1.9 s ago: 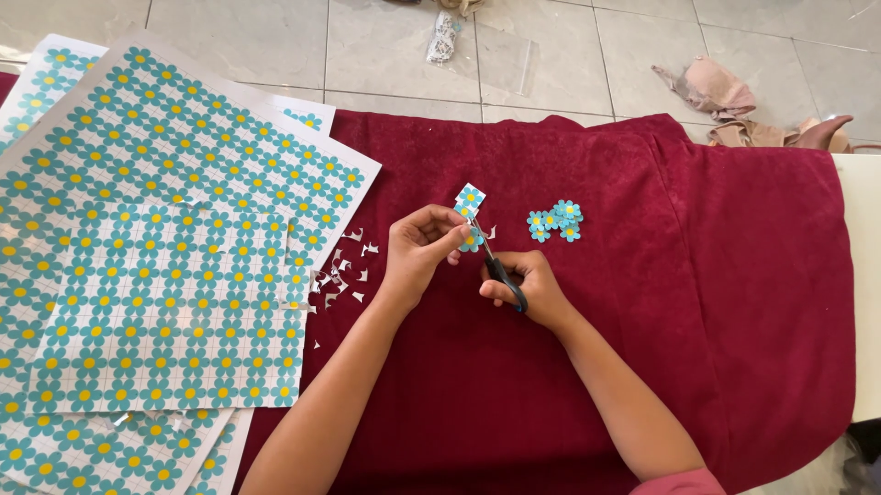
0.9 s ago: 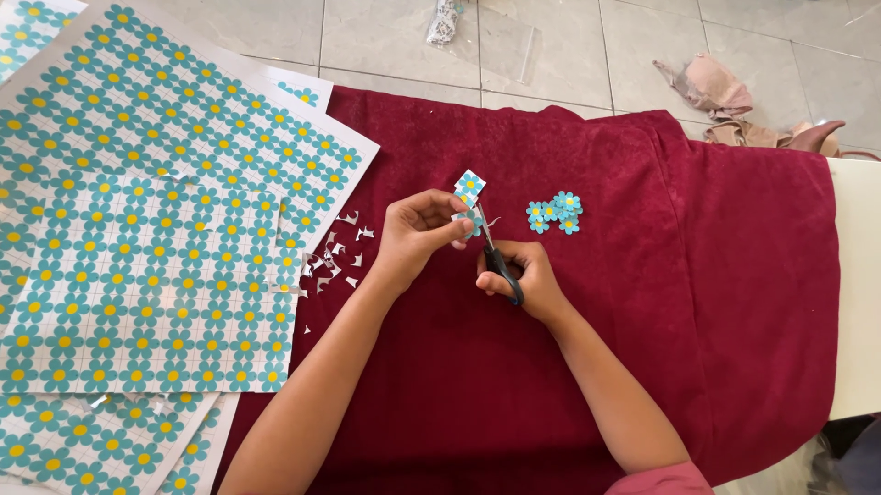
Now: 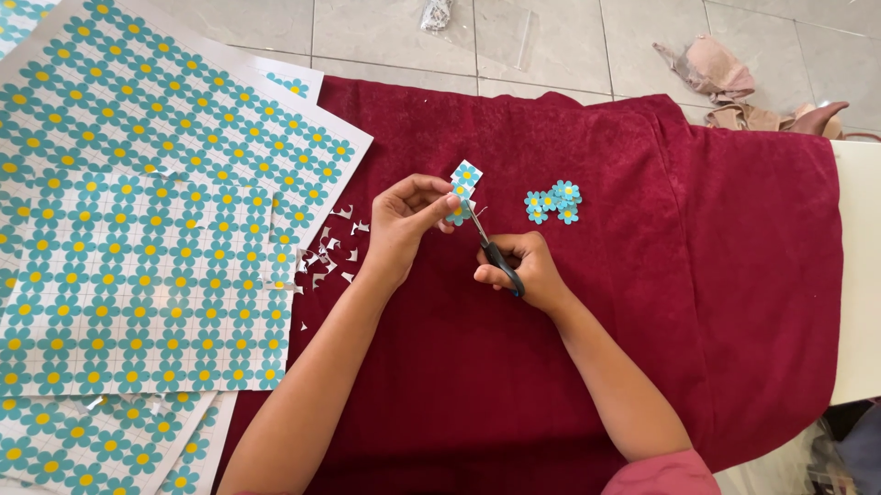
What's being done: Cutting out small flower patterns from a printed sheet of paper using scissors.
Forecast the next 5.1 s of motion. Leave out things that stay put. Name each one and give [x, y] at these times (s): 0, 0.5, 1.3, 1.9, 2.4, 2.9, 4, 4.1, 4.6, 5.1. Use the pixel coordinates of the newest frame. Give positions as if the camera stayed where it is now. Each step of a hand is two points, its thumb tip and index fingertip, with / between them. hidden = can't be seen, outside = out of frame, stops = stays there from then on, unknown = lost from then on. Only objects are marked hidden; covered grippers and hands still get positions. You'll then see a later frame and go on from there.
small blue paper flower cutout: [460, 209] [454, 213] [463, 211] [476, 219] [481, 219] [479, 218] [454, 211] stops
left hand: [459, 198]/[452, 186] [458, 196]/[451, 191] [462, 206]/[456, 197] [481, 222]/[473, 206] [482, 222]/[473, 212] [479, 221]/[470, 207] [454, 194]/[444, 180] [455, 192]/[449, 185] [471, 215]/[466, 191] [462, 210]/[452, 181]

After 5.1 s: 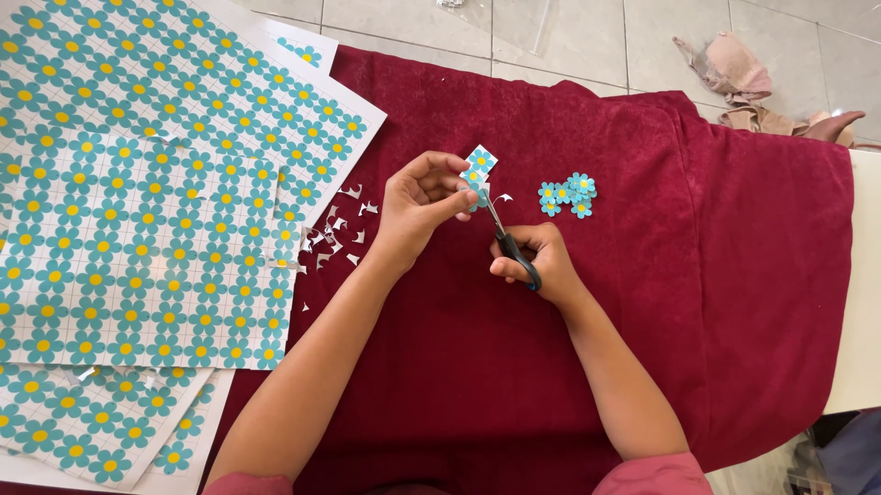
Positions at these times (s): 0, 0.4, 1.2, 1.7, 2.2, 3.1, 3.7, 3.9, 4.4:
small blue paper flower cutout: [476, 197] [479, 198] [477, 197] [487, 204] [494, 206] [496, 210] [493, 209] stops
left hand: [479, 197]/[470, 165] [482, 196]/[471, 183] [479, 191]/[472, 177] [487, 203]/[477, 191] [496, 203]/[485, 198] [491, 207]/[484, 207] [488, 206]/[481, 206] [488, 206]/[481, 203] [485, 203]/[481, 194]

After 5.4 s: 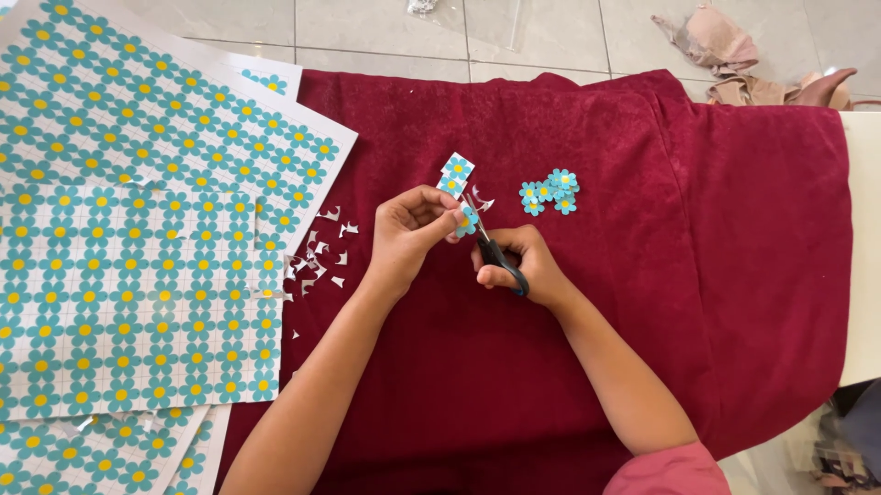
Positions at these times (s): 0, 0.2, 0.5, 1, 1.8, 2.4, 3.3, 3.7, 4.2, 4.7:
left hand: [464, 213]/[459, 206] [463, 214]/[458, 206] [464, 212]/[459, 204] [456, 202]/[455, 197] [456, 208]/[443, 191] [455, 203]/[439, 190] [458, 207]/[447, 203] [459, 208]/[448, 198] [455, 201]/[448, 192] [464, 209]/[455, 199]

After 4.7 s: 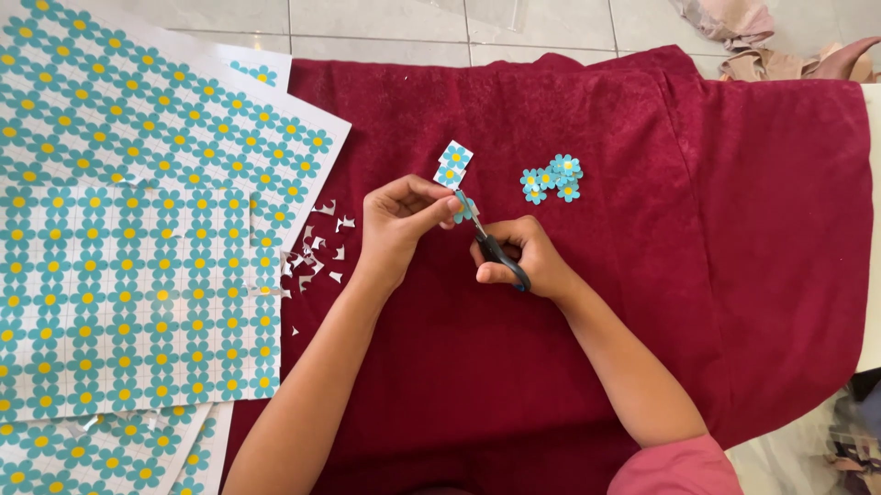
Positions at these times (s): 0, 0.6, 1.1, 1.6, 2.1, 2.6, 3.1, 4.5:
left hand: [461, 201]/[452, 191] [465, 204]/[455, 196] [461, 197]/[454, 192] [456, 200]/[443, 184] [459, 203]/[451, 187] [466, 207]/[460, 203] [467, 208]/[460, 207] [442, 192]/[440, 191]
right hand: [468, 280]/[482, 272] [467, 270]/[473, 266] [469, 278]/[479, 270] [466, 276]/[483, 272] [464, 271]/[480, 272] [465, 261]/[471, 262] stops

